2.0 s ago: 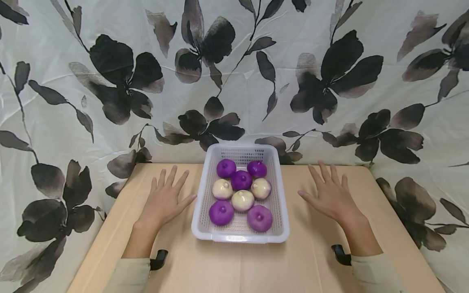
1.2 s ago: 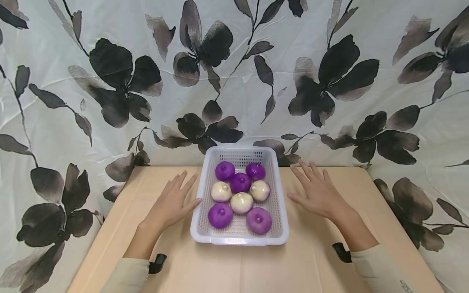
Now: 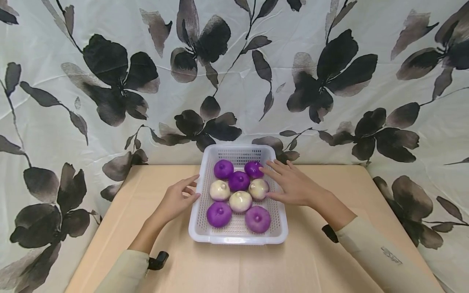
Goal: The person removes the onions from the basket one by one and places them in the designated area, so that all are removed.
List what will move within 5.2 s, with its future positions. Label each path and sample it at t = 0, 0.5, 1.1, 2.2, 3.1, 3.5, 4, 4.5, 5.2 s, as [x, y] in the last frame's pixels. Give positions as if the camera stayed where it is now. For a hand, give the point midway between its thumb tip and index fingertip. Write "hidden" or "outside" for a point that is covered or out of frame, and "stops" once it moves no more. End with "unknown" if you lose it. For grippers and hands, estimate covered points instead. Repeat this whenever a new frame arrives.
light purple onion: [257, 219] [257, 219] [257, 219] [256, 219] [257, 223] [258, 222] [256, 212] [263, 195] [286, 166]
right hand: [263, 182] [257, 185] [249, 200] [254, 219] [252, 227] [253, 225] [252, 214] [258, 196] [284, 164]

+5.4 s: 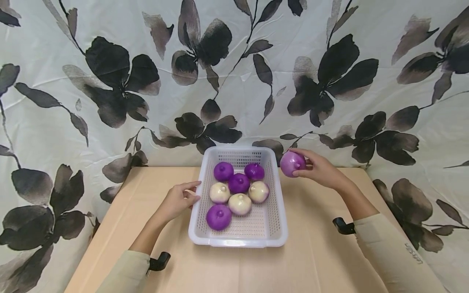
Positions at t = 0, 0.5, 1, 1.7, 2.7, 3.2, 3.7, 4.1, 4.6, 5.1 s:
light purple onion: [292, 164] [297, 163] [294, 168] [291, 174] stops
right hand: [291, 162] [296, 160] [294, 164] [294, 170] [291, 168] [292, 169] [298, 164] [293, 159] [272, 165] [241, 181]

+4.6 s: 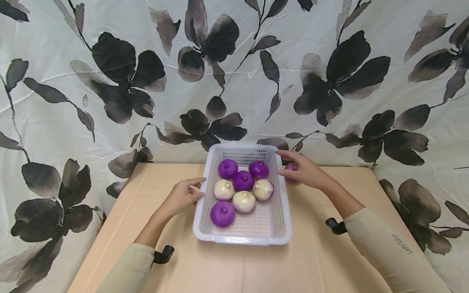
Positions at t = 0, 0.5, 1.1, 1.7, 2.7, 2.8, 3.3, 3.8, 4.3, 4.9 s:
deep purple onion: [223, 214] [223, 214] [223, 214] [223, 214] [221, 219] [221, 219] [221, 220] [222, 217] [231, 210] [251, 200]
right hand: [277, 162] [245, 178] [220, 198] [216, 213] [217, 223] [217, 223] [217, 225] [219, 221] [226, 215] [247, 202]

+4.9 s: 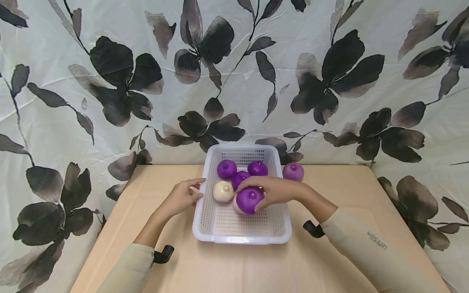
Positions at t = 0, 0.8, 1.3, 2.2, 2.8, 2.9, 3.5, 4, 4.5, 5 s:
deep purple onion: [250, 199] [292, 169] [316, 165] [323, 172] stops
right hand: [245, 202] [288, 168] [313, 163] [324, 168] [323, 170] [323, 170] [323, 169] [323, 169] [328, 164] [330, 153]

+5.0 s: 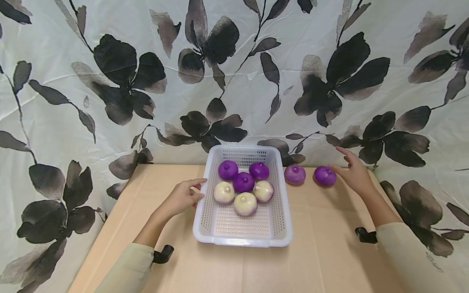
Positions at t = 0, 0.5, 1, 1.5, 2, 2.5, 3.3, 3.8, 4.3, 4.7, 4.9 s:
right hand: [333, 155] [311, 157] [279, 167] [253, 185] [239, 197] [238, 200] [238, 203] [240, 209] [238, 211] stops

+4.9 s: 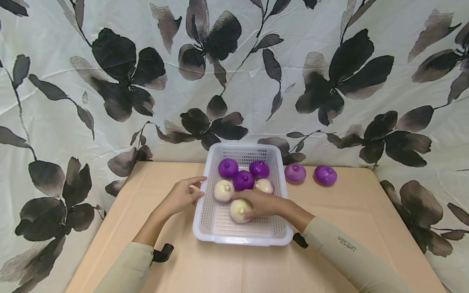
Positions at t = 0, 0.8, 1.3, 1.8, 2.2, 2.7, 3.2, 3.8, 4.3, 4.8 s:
cream white onion: [241, 211] [242, 210] [250, 203] [271, 185] [298, 172] [329, 164] [349, 161] [359, 168] [357, 176] [357, 178]
right hand: [236, 210] [237, 210] [245, 203] [268, 184] [297, 172] [330, 161] [354, 158] [367, 165] [367, 173] [366, 175]

